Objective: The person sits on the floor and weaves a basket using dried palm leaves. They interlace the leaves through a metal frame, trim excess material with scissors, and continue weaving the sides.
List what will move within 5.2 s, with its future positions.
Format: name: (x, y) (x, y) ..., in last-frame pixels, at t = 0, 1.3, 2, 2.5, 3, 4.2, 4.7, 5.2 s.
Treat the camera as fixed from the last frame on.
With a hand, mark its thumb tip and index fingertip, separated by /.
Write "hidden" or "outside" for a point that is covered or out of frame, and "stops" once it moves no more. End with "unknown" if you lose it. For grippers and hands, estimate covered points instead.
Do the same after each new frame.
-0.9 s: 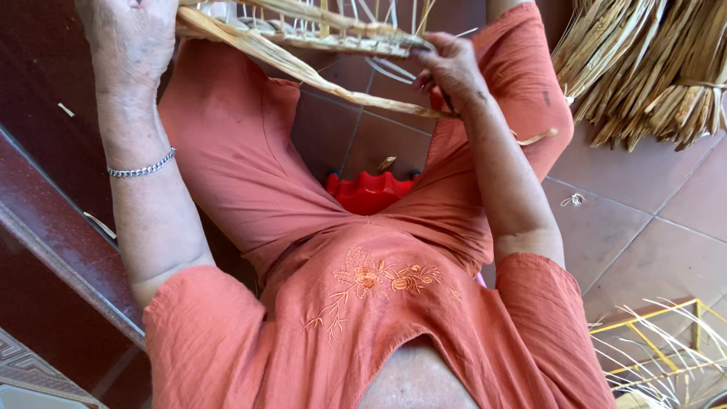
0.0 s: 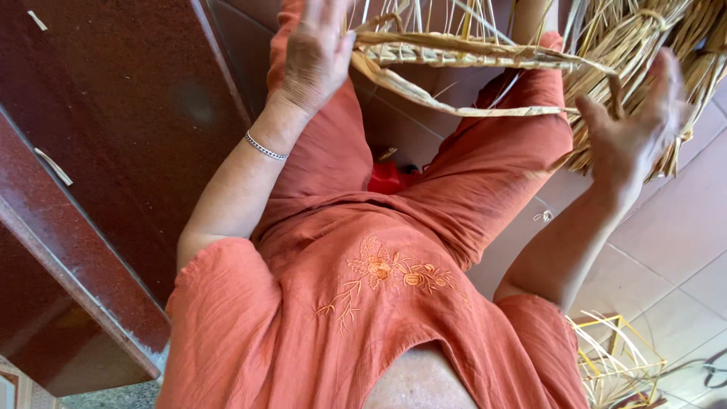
long dried palm leaf strand: (437, 106) (412, 115) (418, 112) (411, 124) (400, 113) (439, 86) (491, 94) (485, 122)
left hand: (345, 32)/(347, 7) (365, 63)/(376, 42) (367, 55)/(376, 41) (380, 37)/(367, 31) (378, 32)/(383, 23) (397, 85)/(384, 75) (384, 72)/(383, 67) (396, 37)/(389, 32)
right hand: (592, 86)/(639, 52) (404, 50)/(399, 45) (408, 49)/(414, 51) (391, 67)/(415, 76) (397, 109)/(417, 99) (435, 68)/(450, 73) (403, 55)/(428, 59) (410, 67)/(422, 72)

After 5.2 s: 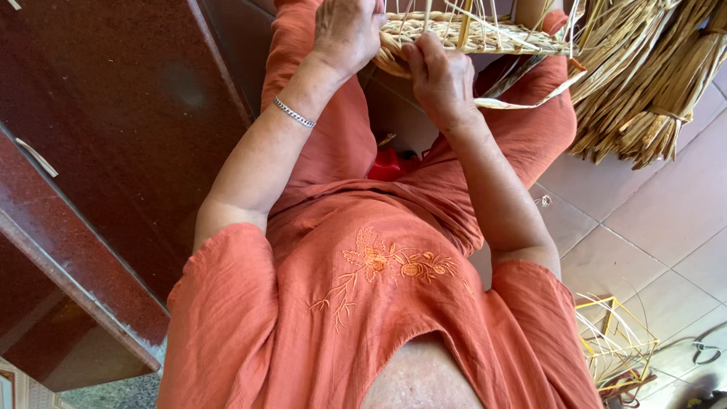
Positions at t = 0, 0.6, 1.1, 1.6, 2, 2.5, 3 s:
long dried palm leaf strand: (483, 102) (507, 94) (511, 68) (503, 63) (509, 64) (523, 69) (448, 69)
left hand: (388, 13)/(381, 7) (380, 18)/(401, 10) (389, 40)/(391, 26) (382, 49)/(398, 29) (401, 45)/(395, 38) (397, 36)/(393, 28) (404, 48)/(394, 34)
right hand: (403, 44)/(417, 50) (429, 45)/(428, 43) (431, 33)/(430, 22) (432, 64)/(427, 65) (433, 55)/(431, 65) (430, 56)/(444, 61) (451, 50)/(464, 47)

